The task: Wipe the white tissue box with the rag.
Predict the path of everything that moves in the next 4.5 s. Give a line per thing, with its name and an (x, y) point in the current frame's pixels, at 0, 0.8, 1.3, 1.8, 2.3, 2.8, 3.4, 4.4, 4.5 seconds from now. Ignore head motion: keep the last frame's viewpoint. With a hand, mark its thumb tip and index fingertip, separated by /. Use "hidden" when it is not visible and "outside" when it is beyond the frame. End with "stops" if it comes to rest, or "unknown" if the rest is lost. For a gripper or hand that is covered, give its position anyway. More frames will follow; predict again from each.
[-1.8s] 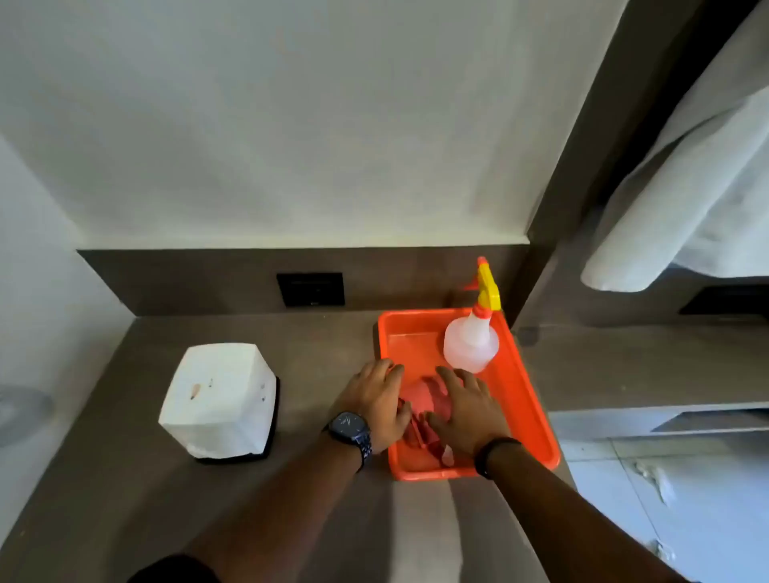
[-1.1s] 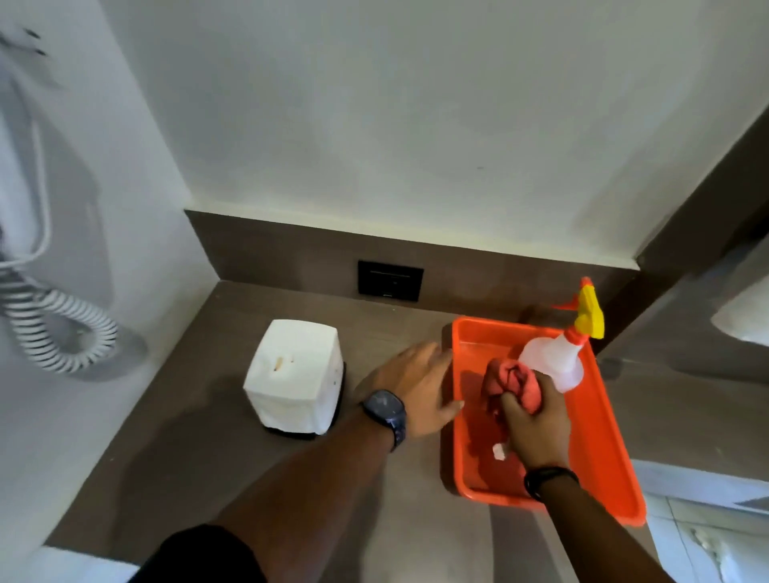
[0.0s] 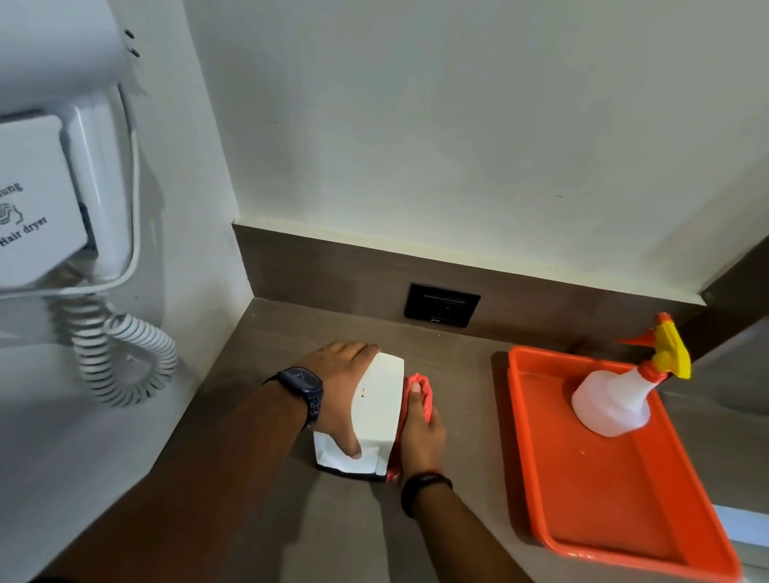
red rag: (416, 400) (414, 375) (414, 371) (414, 371) (417, 374) (417, 375) (358, 371) (370, 384) (366, 368)
white tissue box: (363, 415) (362, 414) (364, 416) (362, 415) (363, 415) (365, 413) (347, 422) (353, 424) (356, 423)
left hand: (360, 448)/(378, 343) (365, 446)/(381, 352) (365, 450)/(381, 352) (365, 447)/(379, 349) (364, 447)/(380, 347) (369, 441)/(379, 341) (350, 446)/(333, 308) (363, 445)/(351, 319) (363, 444)/(348, 319)
right hand: (414, 382)/(408, 384) (411, 355)/(405, 357) (411, 354)/(406, 357) (411, 356)/(409, 358) (411, 356)/(410, 359) (409, 356)/(409, 362) (345, 368)/(351, 344) (353, 393)/(358, 366) (352, 368)/(361, 349)

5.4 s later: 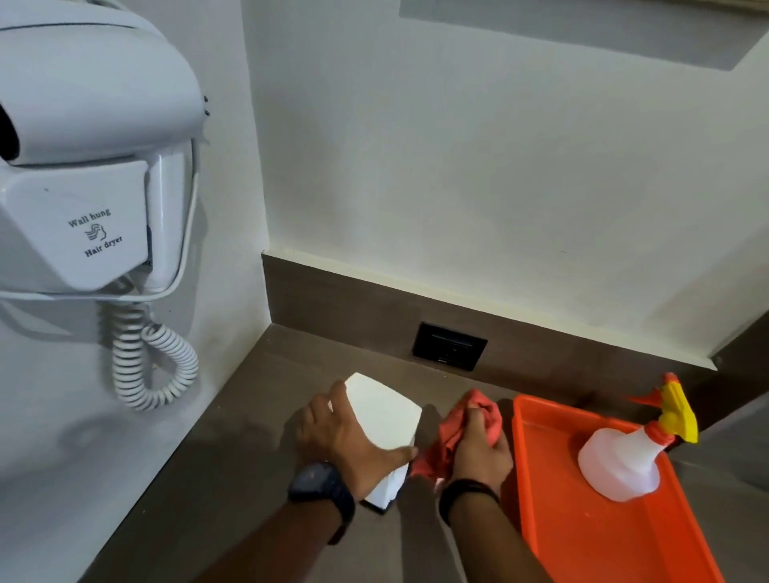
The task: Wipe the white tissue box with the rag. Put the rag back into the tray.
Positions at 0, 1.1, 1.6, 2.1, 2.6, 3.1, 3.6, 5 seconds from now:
red rag: (463, 427) (404, 438) (410, 418) (409, 401) (407, 403) (407, 400) (406, 413) (576, 502)
white tissue box: (377, 435) (362, 444) (360, 440) (356, 439) (356, 439) (356, 440) (358, 440) (361, 434)
left hand: (419, 456)/(352, 386) (361, 474)/(387, 376) (363, 464)/(389, 369) (363, 468)/(392, 375) (367, 465)/(392, 373) (366, 468)/(392, 371) (368, 467)/(393, 374) (562, 563)/(537, 439)
right hand: (468, 403)/(460, 406) (406, 420)/(405, 419) (409, 401)/(404, 403) (409, 401)/(406, 402) (409, 408)/(407, 410) (407, 386)/(404, 386) (409, 399)/(405, 398) (573, 493)/(576, 494)

